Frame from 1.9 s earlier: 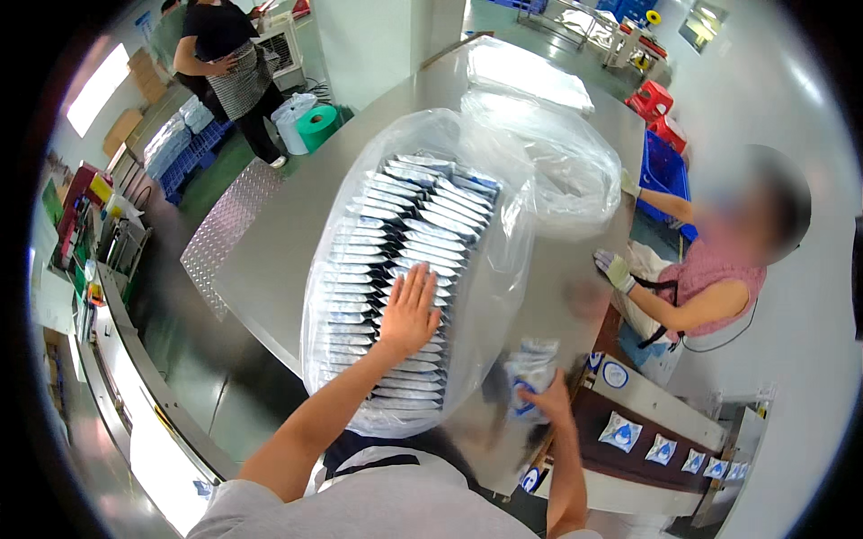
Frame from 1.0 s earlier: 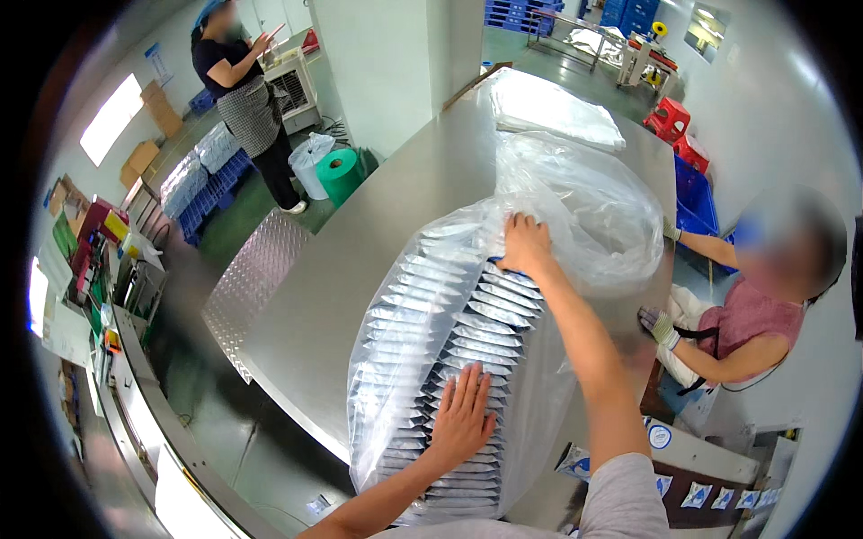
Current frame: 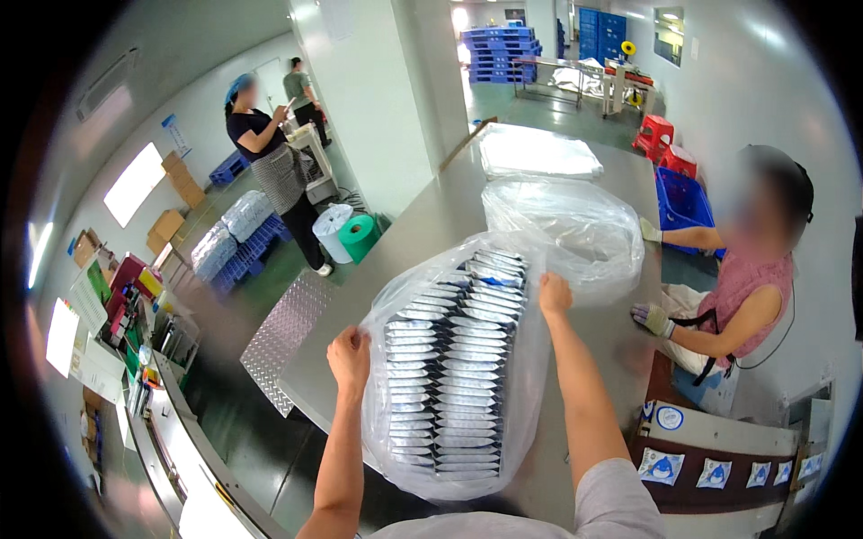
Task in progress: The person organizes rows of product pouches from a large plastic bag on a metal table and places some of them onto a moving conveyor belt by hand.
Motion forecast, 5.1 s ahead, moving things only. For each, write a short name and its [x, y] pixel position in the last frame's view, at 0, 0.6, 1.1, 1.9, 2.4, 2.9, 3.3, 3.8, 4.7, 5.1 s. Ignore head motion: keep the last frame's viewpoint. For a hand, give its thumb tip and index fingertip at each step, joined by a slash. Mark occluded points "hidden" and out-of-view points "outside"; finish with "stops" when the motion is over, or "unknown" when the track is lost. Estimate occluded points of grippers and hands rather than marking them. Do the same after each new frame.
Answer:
large clear plastic bag of pouches: [454, 364] [451, 369] [452, 369] [449, 375] [454, 381] [449, 381] [426, 393] [440, 375] stops
bunch of blue and white pouches: [587, 451] [587, 451] [587, 451] [595, 451] [569, 472] [401, 457] [395, 465] [392, 465] [403, 464] [403, 464]
left hand: [369, 334]/[361, 341] [358, 371]/[333, 348] [383, 472]/[377, 461] [380, 481]/[385, 480] [392, 483]/[396, 484] [378, 480]/[385, 490] [351, 483]/[357, 487] [414, 445]/[413, 429] [396, 455]/[400, 436] [391, 458]/[399, 438]
right hand: [542, 274]/[552, 278] [583, 336]/[579, 334] [682, 459]/[680, 458] [598, 460]/[598, 443] [564, 480]/[591, 449] [422, 465]/[407, 422] [412, 477]/[396, 436] [403, 479]/[395, 456] [673, 459]/[675, 451] [697, 477]/[701, 457]

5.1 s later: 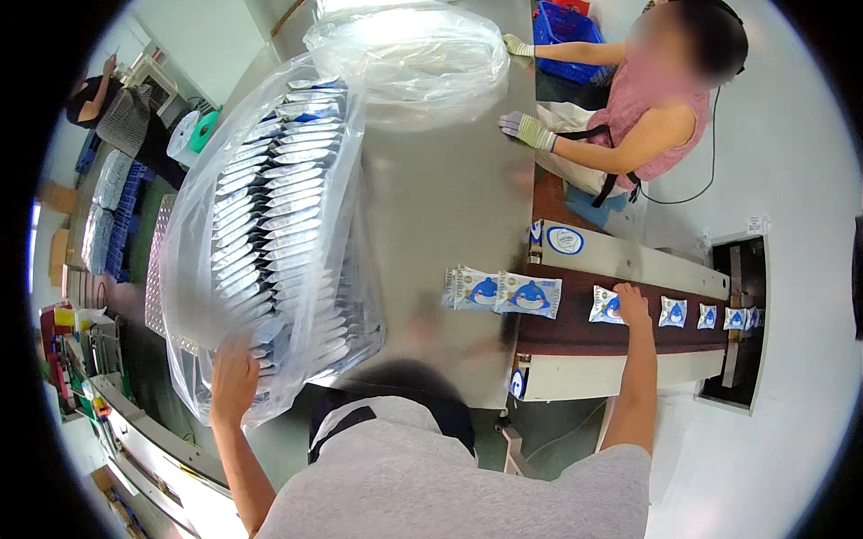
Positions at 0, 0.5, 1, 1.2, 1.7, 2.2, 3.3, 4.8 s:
bunch of blue and white pouches: [479, 290] [483, 292] [446, 316] [370, 220] [231, 299] [244, 315] stops
bunch of blue and white pouches: hidden hidden hidden hidden [440, 311] [440, 311] [440, 311] [467, 314]
left hand: [247, 356]/[248, 331] [249, 353]/[249, 329] [255, 339]/[251, 331] [236, 328]/[212, 305] [200, 311]/[190, 290] [240, 289]/[234, 268] [243, 301]/[238, 270] [222, 277]/[222, 250]
right hand: [618, 312]/[618, 289] [493, 306]/[485, 269] [449, 331]/[474, 292] [381, 268]/[417, 198] [240, 299]/[240, 261] [339, 247]/[339, 236] [299, 113]/[289, 93] [473, 337]/[482, 290]

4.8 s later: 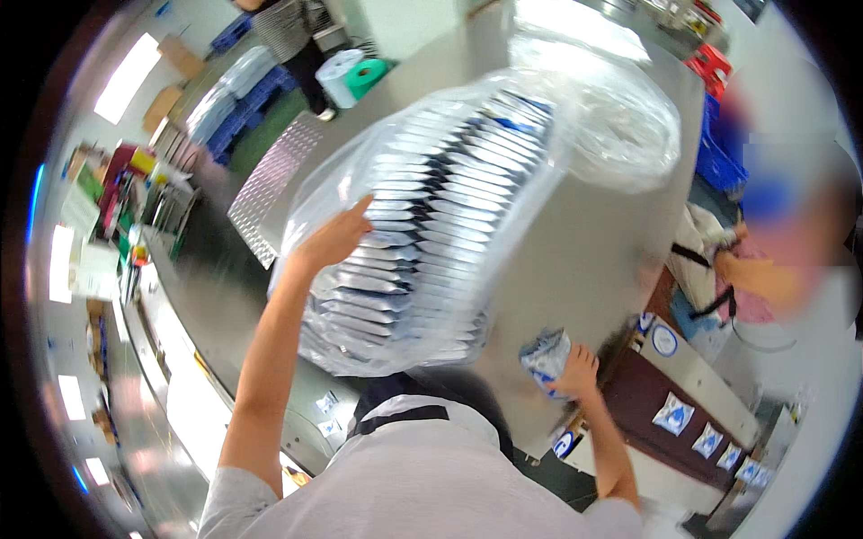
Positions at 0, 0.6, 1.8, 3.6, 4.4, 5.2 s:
bunch of blue and white pouches: [549, 361] [433, 182] [392, 227] stops
bunch of blue and white pouches: hidden hidden [594, 357] [565, 332] hidden [433, 135]
left hand: [364, 227]/[373, 201] [349, 204]/[332, 167] [396, 209]/[392, 179] [380, 196]/[382, 172] [402, 183]/[400, 172] [392, 153]/[395, 140]
right hand: [547, 384]/[574, 347] [458, 214]/[453, 144] [517, 394]/[525, 398] [639, 347]/[633, 342] [555, 381]/[565, 358] [442, 173]/[440, 118]

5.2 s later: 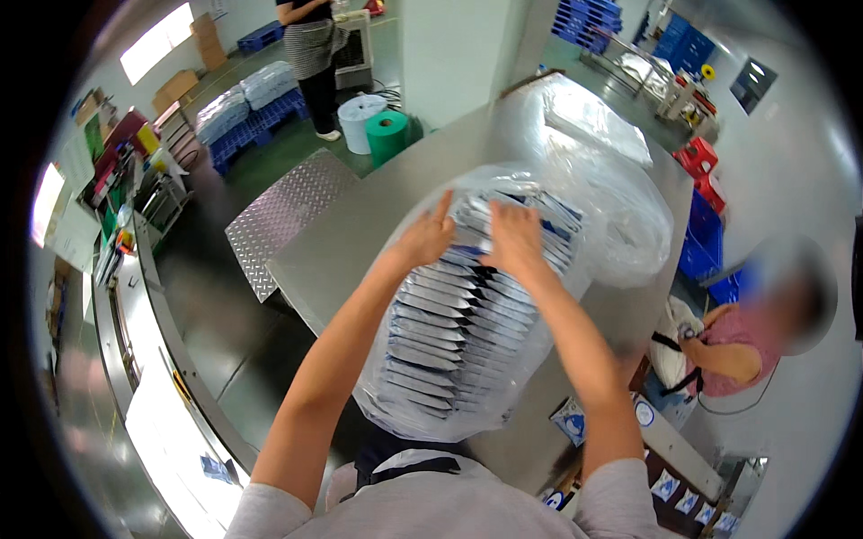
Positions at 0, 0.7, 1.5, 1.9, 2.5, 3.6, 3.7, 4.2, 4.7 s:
bunch of blue and white pouches: [480, 222] [451, 252] stops
bunch of blue and white pouches: [570, 422] [570, 422] [570, 422] [570, 422] [570, 422] [569, 238] [521, 202] [458, 208] [462, 208]
left hand: [447, 233]/[447, 220] [461, 244]/[465, 220] [452, 248]/[455, 222] [441, 238]/[447, 214] [434, 238]/[439, 213] [484, 189]/[482, 181] [488, 189]/[488, 177] [414, 401]/[416, 384] [448, 356]/[444, 316]
right hand: [486, 261]/[495, 210] [453, 267]/[459, 228] [573, 254]/[583, 249] [512, 448]/[513, 447] [611, 459]/[617, 444] [568, 266]/[599, 221] [527, 228]/[542, 182] [459, 221]/[477, 177] [461, 224]/[478, 180]

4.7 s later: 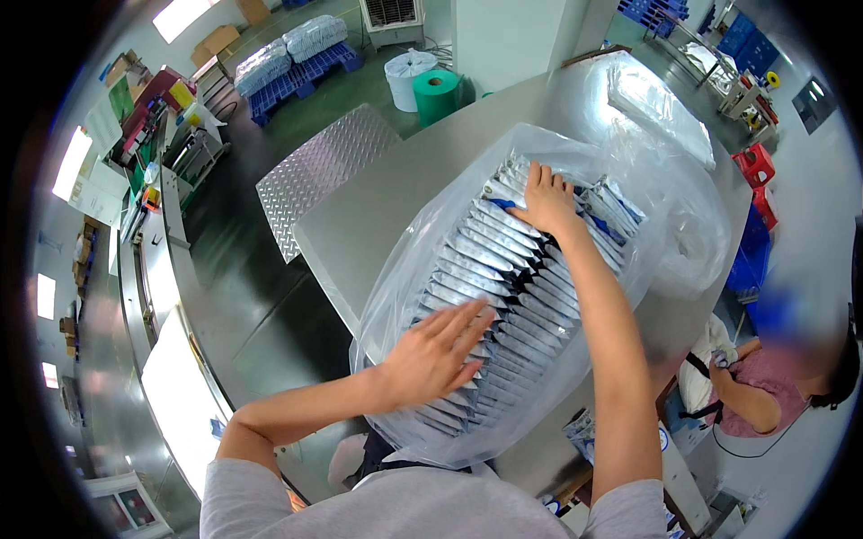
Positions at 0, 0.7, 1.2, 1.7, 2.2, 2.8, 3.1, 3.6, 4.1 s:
large clear plastic bag of pouches: [502, 294] [502, 294] [502, 294] [502, 294] [502, 294] [502, 294] [502, 294] [522, 256] [511, 282]
bunch of blue and white pouches: [514, 193] [522, 209] stops
bunch of blue and white pouches: [581, 433] [581, 433] [581, 433] [581, 433] [556, 447] [592, 171] [545, 164] [536, 163] [565, 169]
left hand: [472, 371]/[475, 325] [536, 205]/[543, 184] [512, 187]/[523, 169] [511, 188]/[521, 167] [538, 195]/[542, 178] [529, 155]/[553, 110] [522, 123]/[536, 100] [575, 99]/[575, 94] [441, 365]/[460, 348]
right hand: [510, 211]/[536, 163] [524, 238]/[538, 205] [601, 477]/[604, 468] [613, 475]/[623, 456] [537, 462]/[575, 443] [588, 206]/[613, 163] [554, 194]/[569, 154] [543, 190]/[550, 150] [643, 332]/[654, 324]

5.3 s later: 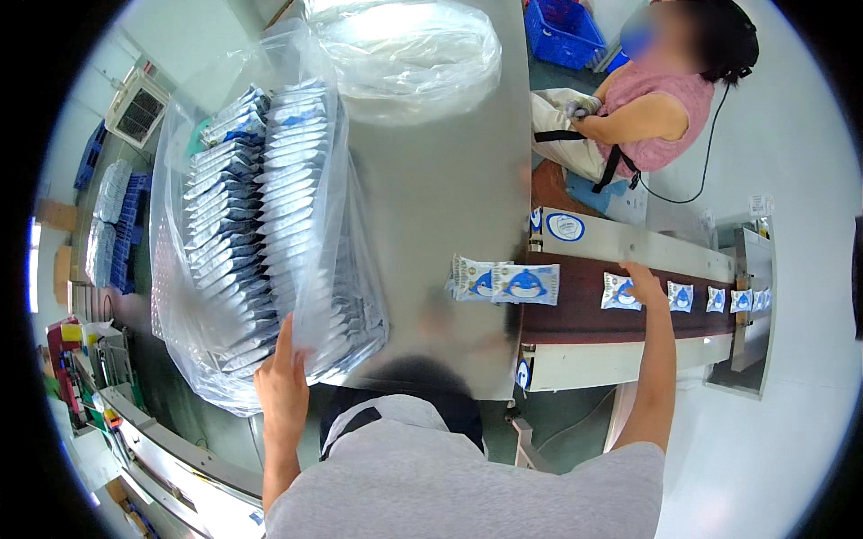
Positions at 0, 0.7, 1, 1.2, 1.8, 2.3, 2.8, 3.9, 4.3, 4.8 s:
large clear plastic bag of pouches: [263, 222] [263, 222] [263, 222] [263, 222] [257, 244] [243, 253] [265, 235] stops
bunch of blue and white pouches: [483, 280] [475, 293] [446, 320] [437, 245] [311, 328] [312, 331] [307, 345] stops
bunch of blue and white pouches: hidden hidden hidden hidden hidden hidden [485, 280] [485, 280] [485, 280] [462, 306]
left hand: [299, 357]/[286, 314] [308, 365]/[269, 327] [331, 368]/[296, 338] [339, 372]/[323, 357] [356, 390]/[349, 379] [323, 408]/[317, 392] [315, 344]/[303, 312] [307, 364]/[298, 314] [313, 368]/[299, 318] [321, 363]/[303, 314]
right hand: [624, 293]/[623, 266] [488, 314]/[483, 270] [460, 337]/[469, 293] [427, 289]/[439, 249] [348, 326]/[304, 304] [353, 351]/[309, 309] [366, 314]/[372, 301] [605, 272]/[598, 261] [595, 295]/[596, 280] [478, 323]/[478, 274]

